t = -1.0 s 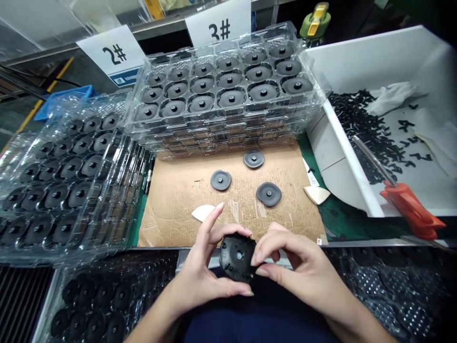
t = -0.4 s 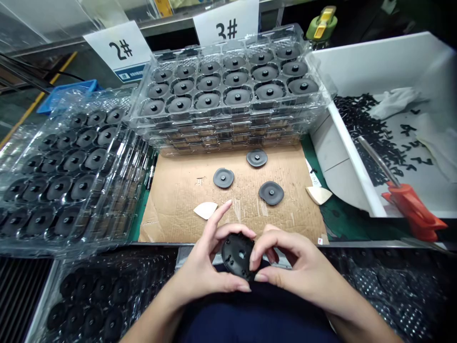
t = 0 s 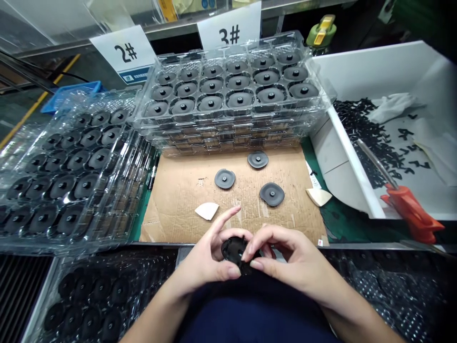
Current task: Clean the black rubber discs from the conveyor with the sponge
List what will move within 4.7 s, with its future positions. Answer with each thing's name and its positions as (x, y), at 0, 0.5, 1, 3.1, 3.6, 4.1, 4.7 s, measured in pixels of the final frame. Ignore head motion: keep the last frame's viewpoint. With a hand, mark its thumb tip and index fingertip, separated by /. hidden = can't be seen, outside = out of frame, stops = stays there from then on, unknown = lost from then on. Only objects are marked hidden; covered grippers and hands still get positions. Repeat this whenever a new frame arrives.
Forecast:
black rubber disc: (239, 254) (236, 265) (237, 274) hidden hidden hidden hidden
black rubber disc: hidden hidden hidden hidden (330, 124) (171, 213) (143, 212)
cream wedge-shaped sponge: (207, 211) (207, 211) (207, 211) (207, 211) (207, 211) (207, 211) (197, 224)
left hand: (239, 274)/(240, 208) (239, 293)/(244, 217) (244, 316)/(244, 222) unknown
right hand: (251, 263)/(247, 258) (247, 272)/(257, 273) (251, 288)/(265, 290) unknown

